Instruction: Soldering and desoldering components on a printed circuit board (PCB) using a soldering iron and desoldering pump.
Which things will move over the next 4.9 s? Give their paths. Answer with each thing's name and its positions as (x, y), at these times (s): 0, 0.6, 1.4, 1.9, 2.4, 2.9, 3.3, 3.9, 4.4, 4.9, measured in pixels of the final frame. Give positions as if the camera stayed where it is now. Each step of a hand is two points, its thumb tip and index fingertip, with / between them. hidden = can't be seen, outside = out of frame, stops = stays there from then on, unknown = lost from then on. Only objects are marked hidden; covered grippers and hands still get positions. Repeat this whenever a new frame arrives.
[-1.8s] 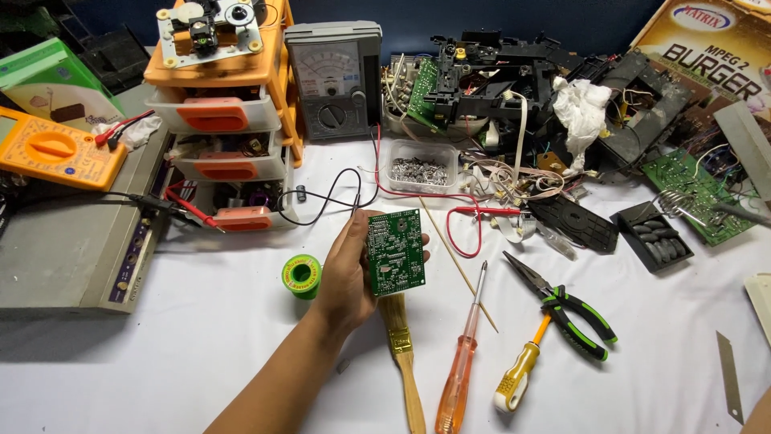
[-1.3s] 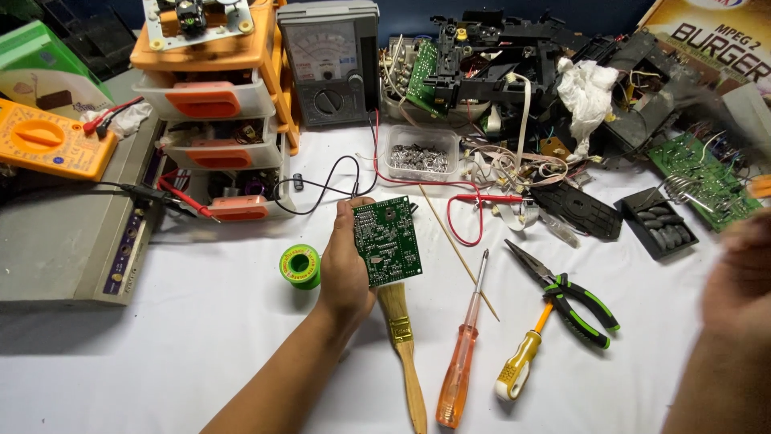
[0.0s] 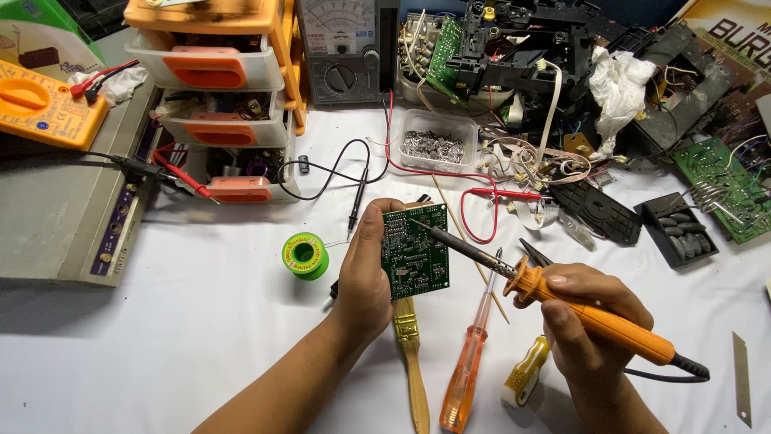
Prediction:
small green circuit board: (414, 251) (416, 253) (418, 252) (418, 252) (417, 251) (417, 251) (416, 248) (436, 249) (446, 253) (425, 246)
orange-handled soldering iron: (554, 294) (552, 298) (549, 311) (547, 310) (544, 311) (544, 312) (600, 288) (612, 266) (615, 266) (608, 279)
left hand: (372, 208)/(405, 213) (380, 209)/(412, 221) (384, 207)/(412, 220) (383, 205)/(414, 220) (382, 207)/(408, 223) (380, 204)/(404, 223) (380, 206)/(406, 215) (417, 227)/(426, 222) (477, 301)/(442, 260) (399, 213)/(402, 218)
right hand: (552, 306)/(555, 283) (551, 302)/(551, 289) (539, 307)/(544, 299) (540, 307)/(543, 299) (535, 310)/(542, 301) (535, 311)/(541, 301) (605, 299)/(615, 288) (621, 284)/(629, 267) (622, 283)/(629, 265) (617, 292)/(626, 277)

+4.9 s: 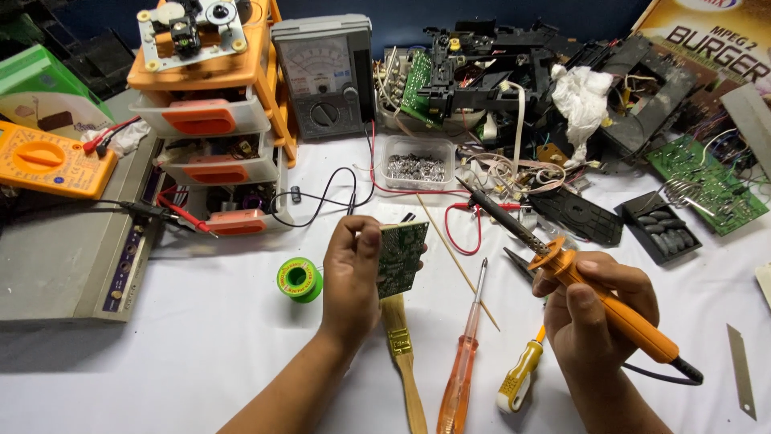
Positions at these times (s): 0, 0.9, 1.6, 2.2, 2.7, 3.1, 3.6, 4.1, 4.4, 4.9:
small green circuit board: (401, 258) (393, 263) (395, 264) (398, 266) (401, 267) (402, 269) (405, 272) (409, 274) stops
orange-handled soldering iron: (571, 276) (531, 300) (528, 300) (530, 301) (535, 300) (540, 299) (547, 296) (555, 293) (557, 293) (564, 292)
left hand: (373, 229)/(380, 234) (365, 218)/(379, 233) (369, 220)/(381, 237) (374, 221)/(384, 239) (378, 222)/(389, 240) (380, 221)/(389, 246) (389, 225)/(394, 250) (394, 227)/(395, 255) (395, 228)/(399, 252) (402, 230)/(405, 257)
right hand: (579, 287)/(587, 272) (531, 305)/(533, 291) (526, 305)/(527, 290) (525, 306)/(524, 294) (532, 305)/(529, 295) (534, 304)/(533, 293) (544, 305)/(540, 291) (551, 301)/(548, 286) (553, 301)/(549, 287) (562, 295)/(557, 280)

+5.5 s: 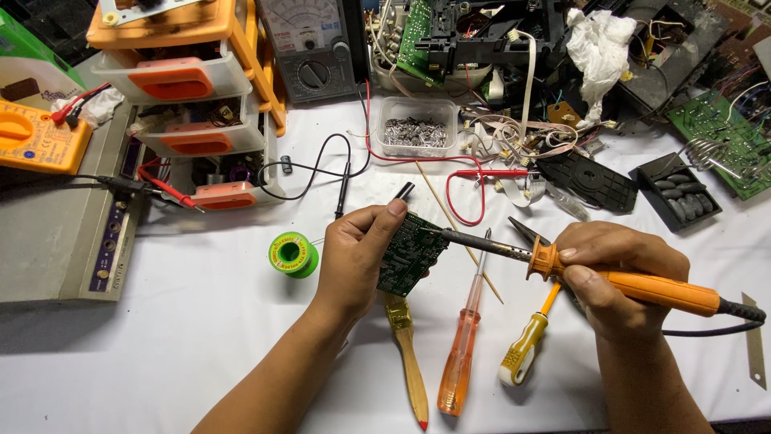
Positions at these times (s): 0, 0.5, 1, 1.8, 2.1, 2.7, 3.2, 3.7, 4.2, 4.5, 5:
orange-handled soldering iron: (578, 268) (606, 265) (583, 265) (550, 267) (545, 267) (543, 268) (543, 266) (546, 265) (542, 266) stops
left hand: (402, 203)/(411, 230) (389, 199)/(399, 220) (368, 190)/(411, 208) (367, 197)/(399, 207) (366, 200)/(383, 193) (368, 196)/(391, 207) (369, 196)/(397, 197) (374, 198)/(376, 225) (372, 197)/(380, 225) (373, 197)/(377, 224) (370, 195)/(375, 218)
right hand: (576, 272)/(571, 256) (612, 269)/(609, 254) (585, 269)/(582, 253) (547, 269)/(548, 256) (543, 268)/(542, 255) (542, 268)/(542, 256) (543, 267)/(540, 255) (543, 264)/(541, 254) (542, 267)/(539, 258) (541, 269)/(539, 257) (537, 271)/(537, 259)

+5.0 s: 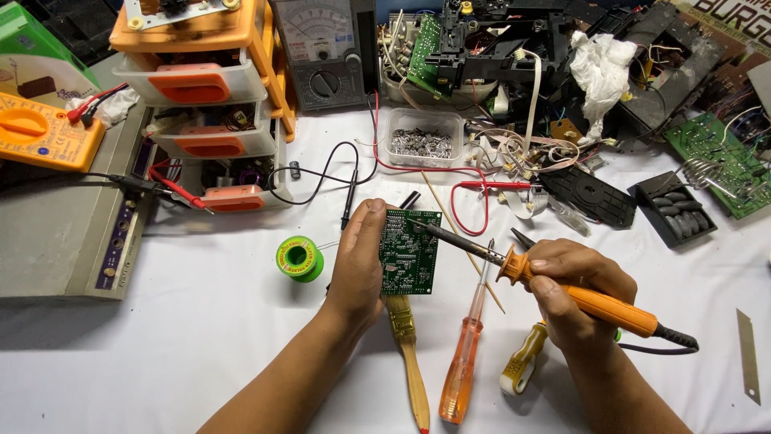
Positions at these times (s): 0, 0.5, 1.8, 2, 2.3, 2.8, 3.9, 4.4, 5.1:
orange-handled soldering iron: (542, 278) (566, 278) (600, 273) (587, 280) (568, 285) (569, 283) (584, 281) (586, 279) (561, 287)
left hand: (379, 202)/(383, 225) (377, 201)/(390, 222) (388, 214)/(384, 227) (380, 200)/(381, 221) (381, 199)/(384, 219) (377, 202)/(402, 207) (394, 215)/(415, 206) (398, 213)/(414, 203) (392, 211)/(396, 202)
right hand: (540, 280)/(540, 269) (567, 279)/(567, 269) (608, 280)/(612, 271) (590, 285)/(592, 277) (572, 289)/(571, 280) (572, 287)/(576, 279) (591, 286)/(591, 274) (592, 283)/(596, 273) (559, 285)/(561, 276)

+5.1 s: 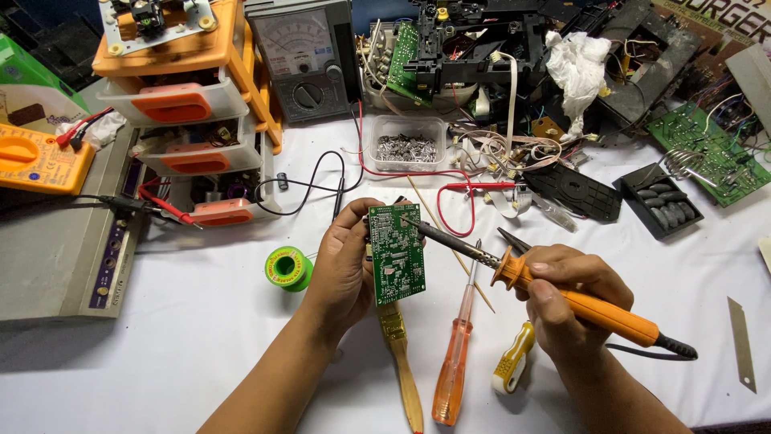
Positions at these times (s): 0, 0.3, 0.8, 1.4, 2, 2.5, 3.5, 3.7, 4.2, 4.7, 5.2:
orange-handled soldering iron: (540, 285) (535, 286) (534, 288) (529, 287) (527, 287) (522, 292) (514, 296) stops
right hand: (538, 282)/(538, 273) (532, 281)/(532, 275) (534, 283)/(534, 278) (527, 282)/(529, 276) (526, 283)/(527, 275) (522, 285)/(519, 279) (509, 294)/(513, 285) stops

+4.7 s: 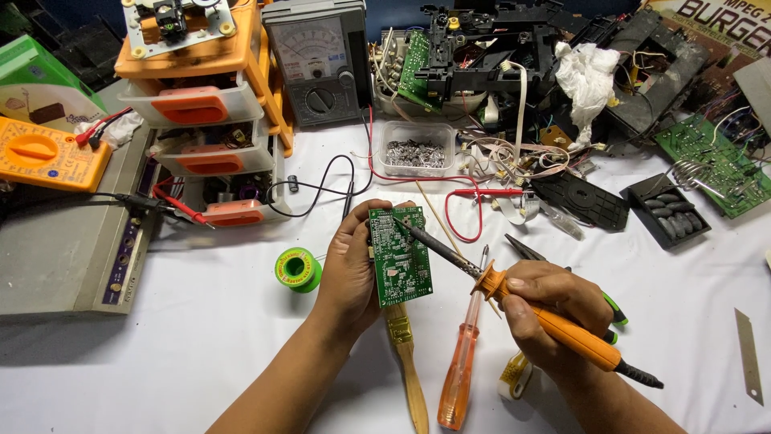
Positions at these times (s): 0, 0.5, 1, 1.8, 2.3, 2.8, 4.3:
small green circuit board: (401, 256) (401, 256) (401, 255) (394, 251) (392, 252) (397, 258) (472, 279)
orange-handled soldering iron: (520, 300) (521, 301) (520, 300) (550, 285) (551, 283) (562, 276) (524, 234)
left hand: (375, 217)/(385, 207) (377, 217)/(388, 208) (378, 217)/(386, 208) (374, 217)/(379, 206) (370, 218)/(377, 204) (386, 220)/(401, 218) (467, 287)/(467, 281)
right hand: (514, 297)/(517, 291) (515, 296)/(517, 290) (515, 296)/(518, 290) (555, 284)/(559, 280) (556, 283)/(558, 277) (568, 277)/(573, 272) (468, 321)/(521, 272)

